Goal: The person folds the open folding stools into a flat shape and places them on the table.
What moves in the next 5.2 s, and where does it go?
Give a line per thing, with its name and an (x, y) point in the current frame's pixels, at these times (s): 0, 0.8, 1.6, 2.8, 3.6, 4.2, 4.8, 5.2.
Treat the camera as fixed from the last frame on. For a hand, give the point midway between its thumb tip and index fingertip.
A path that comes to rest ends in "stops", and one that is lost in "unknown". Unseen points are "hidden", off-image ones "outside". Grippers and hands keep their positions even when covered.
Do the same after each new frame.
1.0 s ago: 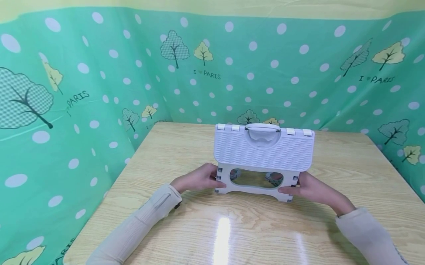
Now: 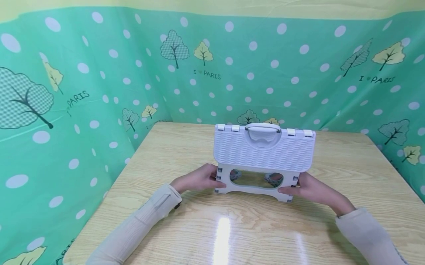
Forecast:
left hand: (226, 182) (226, 183) (226, 183) (225, 185) (225, 185) (226, 184) (223, 168) (225, 171)
right hand: (278, 176) (278, 177) (277, 179) (277, 181) (276, 179) (276, 179) (289, 174) (286, 170)

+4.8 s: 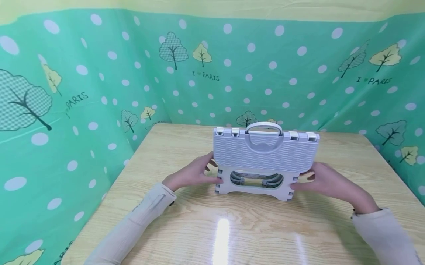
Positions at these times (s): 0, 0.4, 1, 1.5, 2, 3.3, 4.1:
white folding step stool: (262, 160) (262, 160) (262, 159) (263, 158) (263, 158) (263, 158) (254, 157)
right hand: (287, 175) (284, 171) (284, 171) (284, 171) (284, 170) (284, 170) (278, 166)

